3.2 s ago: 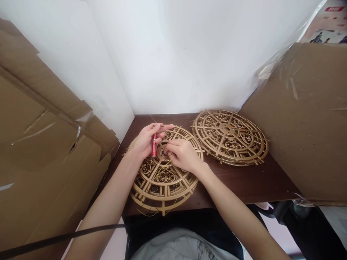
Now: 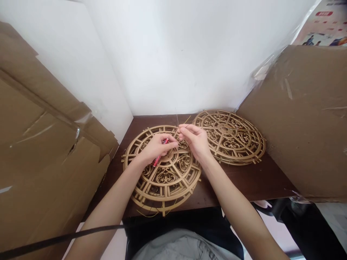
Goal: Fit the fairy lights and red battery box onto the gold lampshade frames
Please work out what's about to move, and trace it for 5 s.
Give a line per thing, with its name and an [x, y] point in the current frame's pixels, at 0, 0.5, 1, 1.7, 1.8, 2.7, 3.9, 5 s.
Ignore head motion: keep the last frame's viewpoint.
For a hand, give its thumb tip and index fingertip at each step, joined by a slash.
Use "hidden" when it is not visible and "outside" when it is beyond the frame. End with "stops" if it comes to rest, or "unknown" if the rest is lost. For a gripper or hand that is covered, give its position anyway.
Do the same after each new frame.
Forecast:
red battery stick: [160, 153] [159, 150] [158, 148] [158, 148] [159, 148] [158, 147] [154, 144] [155, 144]
thin gold fairy light wire: [178, 133] [175, 136] [171, 140] [171, 141] [170, 140] [170, 139] [167, 140] [170, 136]
left hand: [181, 146]/[178, 147] [176, 136]/[172, 141] [174, 135]/[170, 139] [173, 134]/[171, 138] [173, 134]/[171, 138] [173, 134]/[172, 134] [167, 129]/[166, 129] [169, 129]/[166, 130]
right hand: [180, 129]/[180, 127] [175, 137]/[177, 133] [168, 154]/[166, 153] [170, 151]/[168, 151] [169, 148]/[168, 149] [168, 141]/[170, 144] [167, 147]/[170, 153] [170, 138]/[168, 144]

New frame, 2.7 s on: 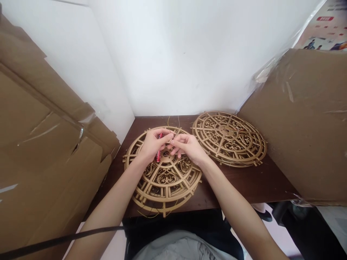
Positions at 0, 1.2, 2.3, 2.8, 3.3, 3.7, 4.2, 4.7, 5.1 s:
left hand: [175, 135]/[174, 135] [169, 129]/[168, 130] [171, 130]/[168, 131] [174, 133]/[169, 136] [173, 133]/[169, 134] [170, 129]/[169, 129] [172, 130]/[170, 133] [174, 132]/[172, 131] [175, 133]/[174, 134]
right hand: [170, 141]/[172, 145] [169, 147]/[172, 153] [172, 139]/[170, 145] [175, 135]/[173, 135] [174, 135]/[174, 136] [175, 134]/[176, 134] [176, 134]/[176, 134] [175, 135]/[173, 136] [175, 135]/[173, 136]

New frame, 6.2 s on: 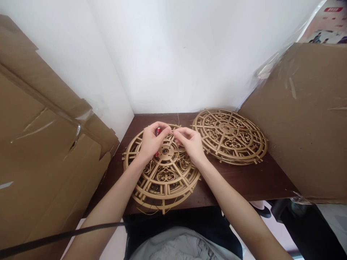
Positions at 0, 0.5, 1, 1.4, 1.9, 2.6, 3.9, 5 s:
left hand: [171, 129]/[170, 131] [174, 133]/[170, 129] [174, 132]/[171, 128] [175, 134]/[172, 128] [177, 135]/[174, 129] [175, 133]/[174, 127] [177, 135]/[175, 133] [169, 128]/[166, 126]

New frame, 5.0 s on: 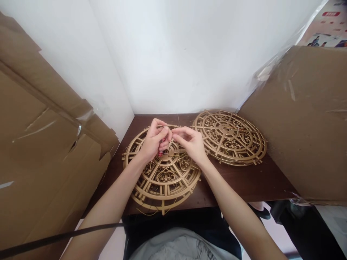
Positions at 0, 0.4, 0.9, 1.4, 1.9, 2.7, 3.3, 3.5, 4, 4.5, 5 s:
red battery stick: [160, 148] [159, 148] [161, 146] [160, 144] [153, 140] [162, 150] [163, 152] stops
left hand: [170, 128]/[166, 127] [170, 129]/[166, 127] [171, 129]/[167, 128] [165, 125]/[160, 126] [152, 123]/[148, 125] [175, 132]/[170, 132] [176, 134]/[173, 133] stops
right hand: [173, 136]/[171, 132] [173, 137]/[170, 133] [178, 134]/[175, 135] [180, 133]/[178, 136] [184, 131]/[183, 131] [178, 130]/[178, 131] [175, 133]/[174, 134] [176, 132]/[174, 134] [176, 132]/[176, 135] stops

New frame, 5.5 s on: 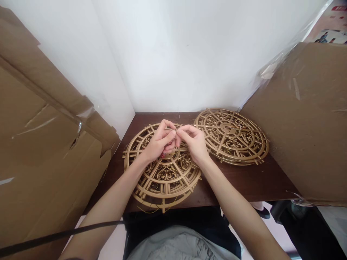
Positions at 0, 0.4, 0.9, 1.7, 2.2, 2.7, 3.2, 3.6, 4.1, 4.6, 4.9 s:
red battery stick: [164, 152] [164, 153] [164, 153] [163, 152] [162, 141] [155, 137] [155, 137] stops
thin gold fairy light wire: [176, 131] [177, 131] [177, 131] [176, 131] [173, 131] [161, 148] stops
left hand: [176, 133]/[175, 130] [177, 133]/[175, 130] [177, 132]/[176, 130] [176, 133]/[175, 131] [167, 124]/[164, 124] [154, 122]/[150, 125] [154, 123]/[151, 126] [155, 123]/[151, 126] [156, 123]/[153, 125] [158, 121]/[154, 124] [157, 119]/[153, 124]
right hand: [178, 130]/[179, 134] [178, 131]/[179, 134] [178, 131]/[178, 134] [177, 131]/[178, 135] [178, 131]/[179, 132] [162, 151]/[162, 153] [163, 149]/[163, 152] [163, 151]/[164, 153] [164, 151]/[162, 152] [164, 152]/[157, 152] [164, 151]/[156, 154]

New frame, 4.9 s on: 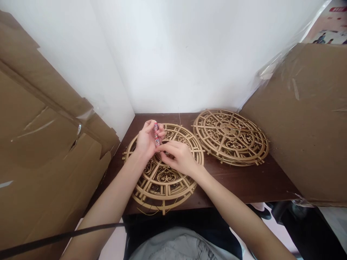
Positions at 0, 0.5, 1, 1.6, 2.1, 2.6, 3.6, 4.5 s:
left hand: [157, 120]/[153, 125] [159, 122]/[155, 125] [159, 123]/[156, 127] [160, 122]/[160, 130] [160, 121]/[158, 130] stops

